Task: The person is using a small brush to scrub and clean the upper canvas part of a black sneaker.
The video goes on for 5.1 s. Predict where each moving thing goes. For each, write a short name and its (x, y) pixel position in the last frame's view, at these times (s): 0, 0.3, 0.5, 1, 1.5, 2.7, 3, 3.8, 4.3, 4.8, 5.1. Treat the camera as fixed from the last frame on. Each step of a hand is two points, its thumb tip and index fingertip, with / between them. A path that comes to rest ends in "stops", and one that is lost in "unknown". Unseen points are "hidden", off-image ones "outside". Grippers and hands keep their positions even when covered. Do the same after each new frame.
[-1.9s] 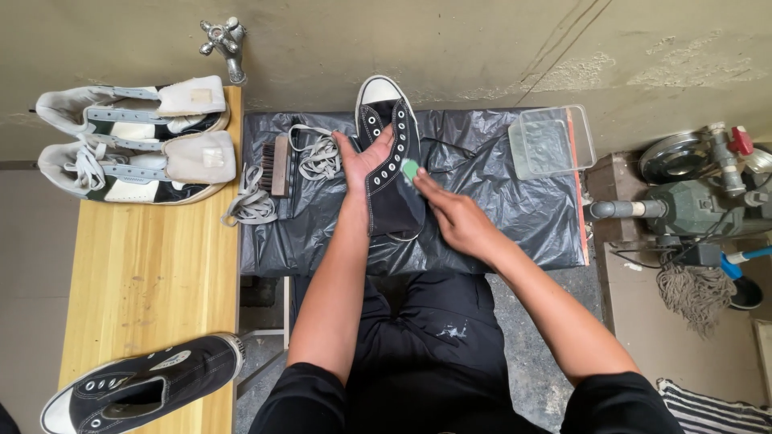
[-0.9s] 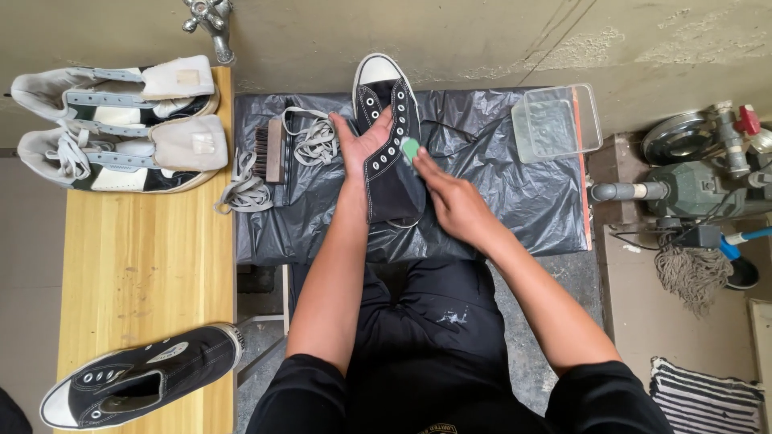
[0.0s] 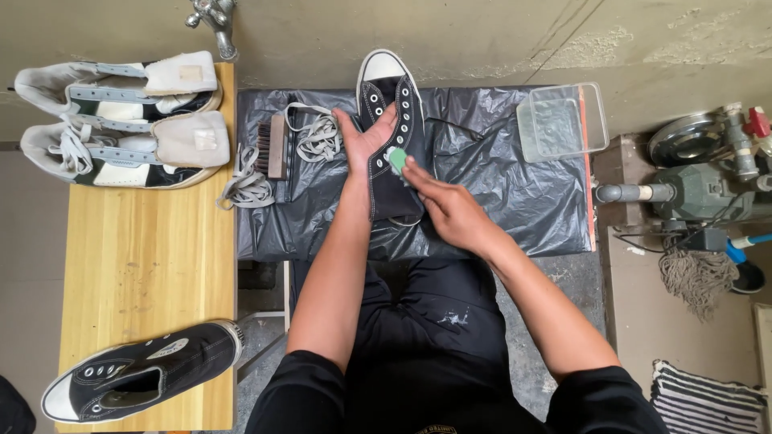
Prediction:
right hand: (424, 195)/(400, 172) (428, 216)/(403, 199) (443, 181)/(418, 162) (432, 205)/(410, 180) (453, 148)/(439, 119) (427, 135)/(411, 108) (423, 192)/(403, 164) (432, 152)/(415, 122) (430, 211)/(407, 189) (426, 130)/(414, 100) (436, 189)/(419, 163)

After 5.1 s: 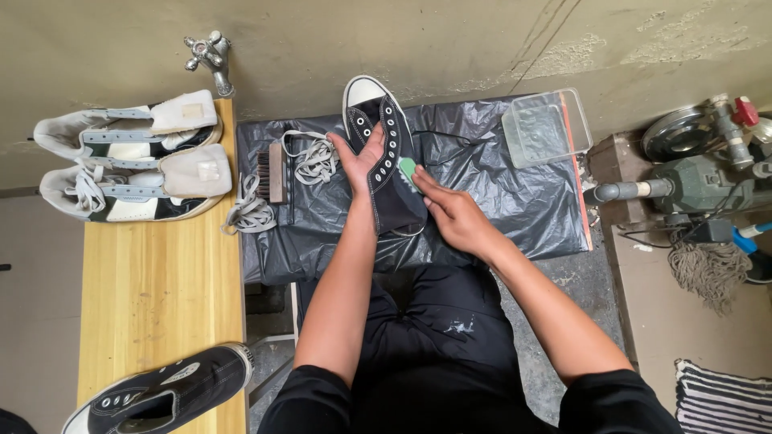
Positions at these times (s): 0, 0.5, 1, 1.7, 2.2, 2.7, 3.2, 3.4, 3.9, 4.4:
right hand: (428, 200)/(409, 177) (423, 208)/(405, 183) (415, 175)/(399, 151) (433, 185)/(417, 156) (418, 173)/(402, 146) (429, 221)/(406, 201) (408, 143)/(393, 116) (413, 170)/(396, 146) (421, 221)/(398, 198) (409, 130)/(396, 104)

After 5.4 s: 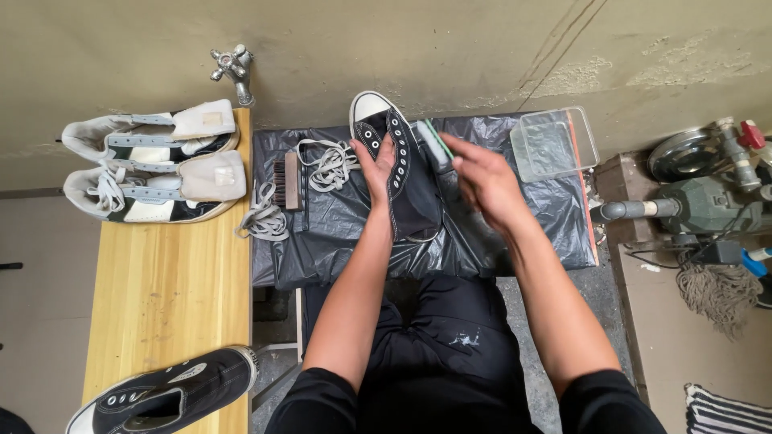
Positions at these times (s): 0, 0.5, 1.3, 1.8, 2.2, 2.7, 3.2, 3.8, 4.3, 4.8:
right hand: (458, 162)/(446, 136) (437, 198)/(418, 174) (426, 158)/(411, 132) (460, 246)/(436, 225) (446, 152)/(436, 125) (442, 218)/(422, 195) (456, 185)/(444, 160) (432, 224)/(414, 201) (427, 156)/(418, 131) (417, 218)/(400, 193)

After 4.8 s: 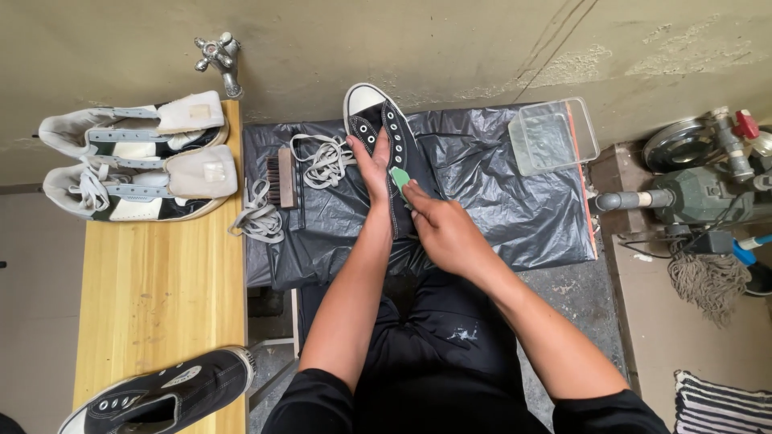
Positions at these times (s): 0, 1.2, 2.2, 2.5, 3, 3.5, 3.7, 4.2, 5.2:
right hand: (417, 215)/(399, 188) (427, 222)/(408, 199) (422, 222)/(408, 195) (444, 208)/(426, 185) (415, 191)/(401, 167) (441, 222)/(421, 199) (443, 151)/(423, 125) (414, 193)/(400, 170) (416, 199)/(400, 177)

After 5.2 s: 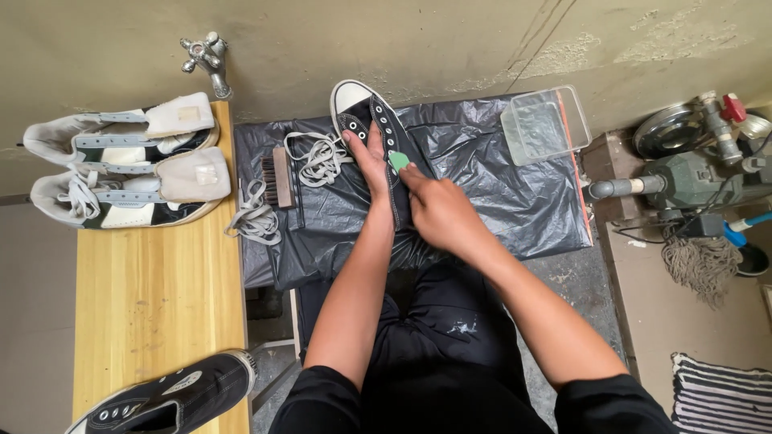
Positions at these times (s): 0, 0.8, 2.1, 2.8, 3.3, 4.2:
left hand: (345, 131)/(380, 109) (346, 136)/(383, 111) (352, 131)/(383, 113) (351, 132)/(383, 112) (356, 123)/(391, 105) (361, 117)/(386, 111)
right hand: (414, 196)/(396, 174) (449, 170)/(440, 138) (434, 134)/(418, 108) (462, 225)/(439, 201) (425, 143)/(414, 115) (464, 229)/(453, 198)

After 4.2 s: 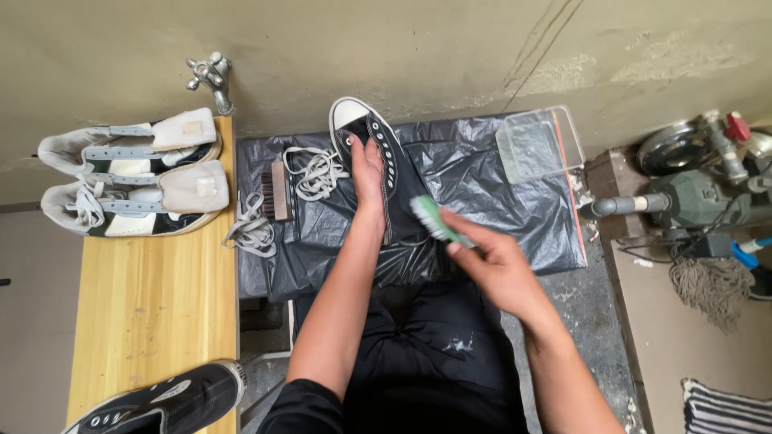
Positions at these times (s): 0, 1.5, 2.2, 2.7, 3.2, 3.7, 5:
left hand: (356, 135)/(382, 128) (377, 187)/(380, 174) (365, 174)/(381, 172) (363, 177)/(380, 173) (356, 183)/(374, 178) (334, 168)/(391, 170) (370, 181)/(385, 177)
right hand: (450, 246)/(439, 215) (552, 155)/(553, 124) (431, 256)/(405, 230) (417, 201)/(399, 177) (451, 255)/(424, 239) (425, 229)/(403, 215) (474, 193)/(476, 204)

